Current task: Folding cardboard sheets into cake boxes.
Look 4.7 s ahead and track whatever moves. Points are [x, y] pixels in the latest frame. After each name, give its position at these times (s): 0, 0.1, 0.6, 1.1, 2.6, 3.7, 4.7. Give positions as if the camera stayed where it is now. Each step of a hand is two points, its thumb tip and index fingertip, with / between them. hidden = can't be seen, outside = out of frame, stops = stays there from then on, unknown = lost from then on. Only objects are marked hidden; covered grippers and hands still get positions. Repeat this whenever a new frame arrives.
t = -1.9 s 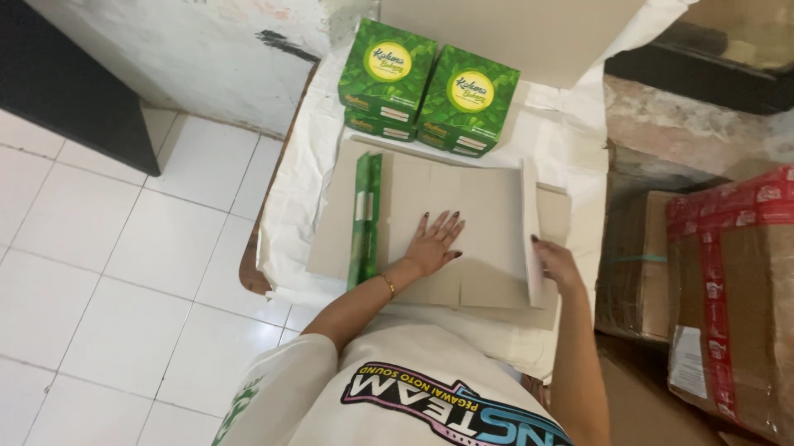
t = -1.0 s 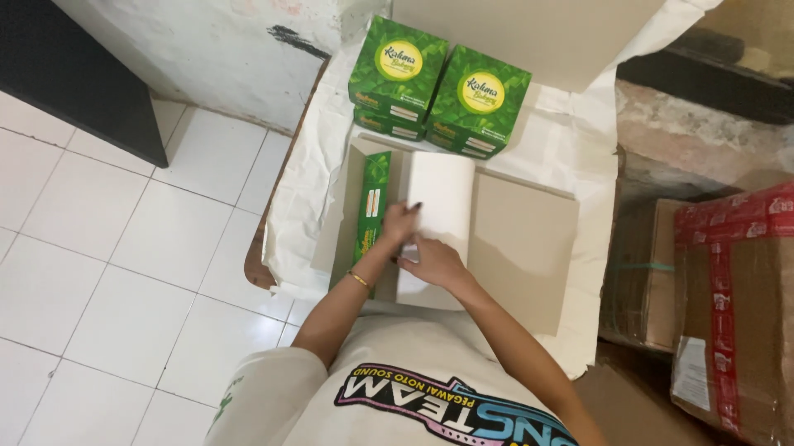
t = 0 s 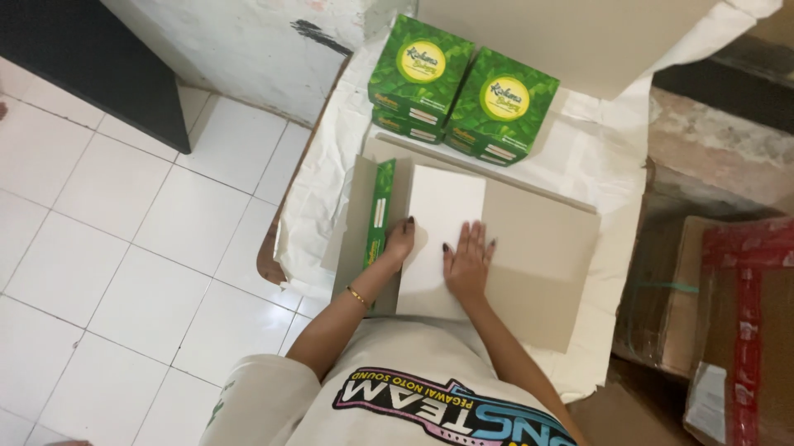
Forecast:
green printed cardboard cake box blank: [428, 242] [428, 244] [430, 245] [431, 247] [433, 243] [469, 247] [493, 270]
left hand: [412, 221]/[409, 224] [413, 224]/[408, 225] [432, 293]/[429, 222] [431, 296]/[433, 226] [430, 249]/[405, 225] [395, 210]/[377, 187] [401, 208]/[414, 209]
right hand: [444, 247]/[467, 223] [446, 253]/[470, 229] [446, 251]/[469, 227] [445, 236]/[471, 207] [450, 237]/[475, 211] [566, 284]/[583, 263] [427, 236]/[417, 222]

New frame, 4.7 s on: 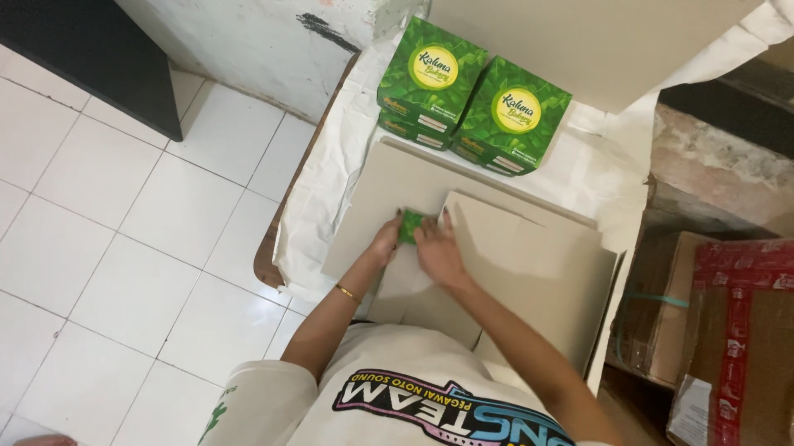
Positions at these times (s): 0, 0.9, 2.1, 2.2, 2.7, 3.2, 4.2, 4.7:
green printed cardboard cake box blank: [490, 282] [487, 291] [479, 275] [476, 275] [457, 275] [428, 271] [433, 278] [429, 281]
left hand: [401, 214]/[413, 216] [409, 223]/[404, 213] [436, 227]/[447, 220] [432, 224]/[444, 218] [415, 223]/[428, 217] [434, 228]/[444, 211] [450, 241]/[459, 231] [451, 244]/[453, 238]
right hand: [427, 246]/[418, 231] [458, 253]/[449, 229] [490, 227]/[492, 191] [489, 229]/[495, 193] [478, 248]/[477, 242] [444, 254]/[441, 237] [512, 233]/[513, 213] [500, 260]/[496, 251]

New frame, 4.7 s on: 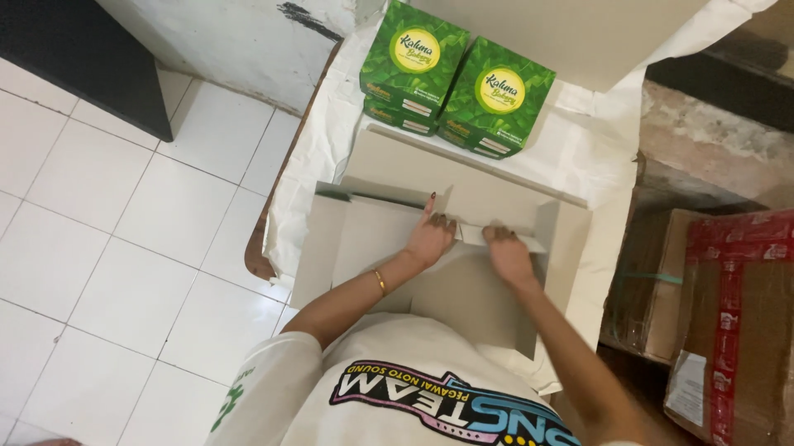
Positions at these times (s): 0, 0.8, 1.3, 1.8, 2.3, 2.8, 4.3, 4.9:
green printed cardboard cake box blank: [424, 266] [423, 261] [422, 248] [402, 227] [396, 237] [398, 239] [500, 246] [500, 235]
left hand: [445, 229]/[447, 223] [443, 231]/[449, 220] [434, 199]/[442, 193] [447, 208]/[459, 190] [433, 209]/[444, 207] [433, 200]/[440, 199] [377, 226]/[378, 223] [387, 255]/[389, 252]
right hand: [494, 243]/[491, 234] [493, 247]/[492, 218] [511, 225]/[516, 197] [480, 245]/[478, 225] [497, 222]/[502, 192] [503, 224]/[494, 212] [541, 228]/[576, 191] [402, 304]/[401, 264]

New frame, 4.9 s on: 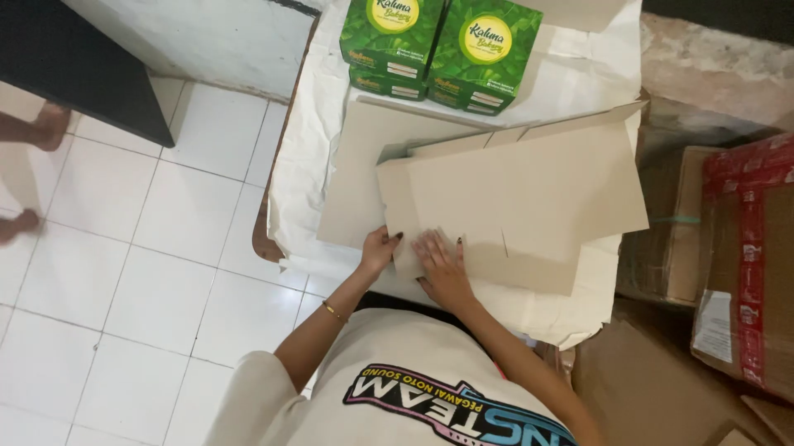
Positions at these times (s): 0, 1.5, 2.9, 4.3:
green printed cardboard cake box blank: [511, 201] [512, 198] [493, 199] [488, 188]
left hand: [400, 236]/[401, 234] [400, 224]/[398, 221] [372, 220]/[355, 199] [399, 215]/[387, 183]
right hand: [421, 282]/[415, 242] [410, 212]/[421, 215] [448, 237]/[438, 232] [441, 220]/[466, 199]

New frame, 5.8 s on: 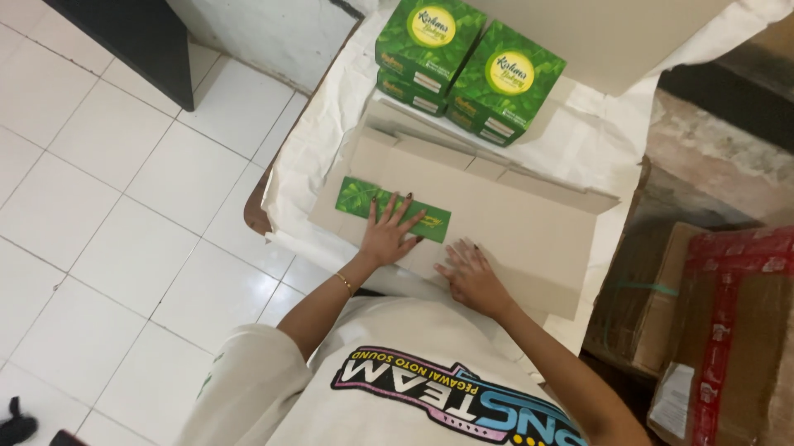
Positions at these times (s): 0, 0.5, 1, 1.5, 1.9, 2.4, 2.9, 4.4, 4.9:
green printed cardboard cake box blank: [469, 217] [470, 220] [470, 219] [465, 218] [465, 221] [465, 222] [444, 208] stops
left hand: [419, 240]/[424, 210] [420, 239]/[427, 211] [420, 238]/[425, 210] [444, 262]/[434, 209] [449, 245]/[443, 207] [453, 242]/[441, 204] [429, 233]/[418, 195] [433, 262]/[439, 230] [446, 252]/[436, 232]
right hand: [452, 287]/[438, 264] [458, 294]/[444, 252] [451, 286]/[437, 269] [467, 236]/[477, 251] [468, 252]/[475, 250] [461, 250]/[488, 227] [460, 294]/[472, 256] [488, 315]/[490, 278] [495, 276]/[505, 273]

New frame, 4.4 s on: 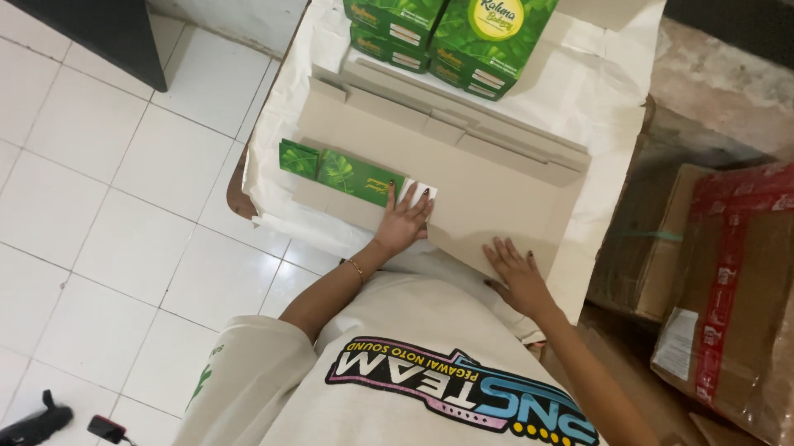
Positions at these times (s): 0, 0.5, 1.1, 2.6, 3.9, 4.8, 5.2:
green printed cardboard cake box blank: [434, 176] [433, 179] [433, 176] [430, 176] [434, 174] [440, 172] [430, 154]
left hand: [427, 235]/[431, 201] [440, 223]/[427, 203] [444, 228]/[428, 201] [462, 230]/[454, 184] [443, 371]/[501, 298] [372, 209]/[366, 190] [427, 218]/[430, 235]
right hand: [488, 284]/[486, 245] [493, 243]/[503, 239] [477, 247]/[487, 231] [492, 220]/[508, 192] [455, 222]/[464, 198] [447, 209]/[446, 204] [457, 197]/[461, 181]

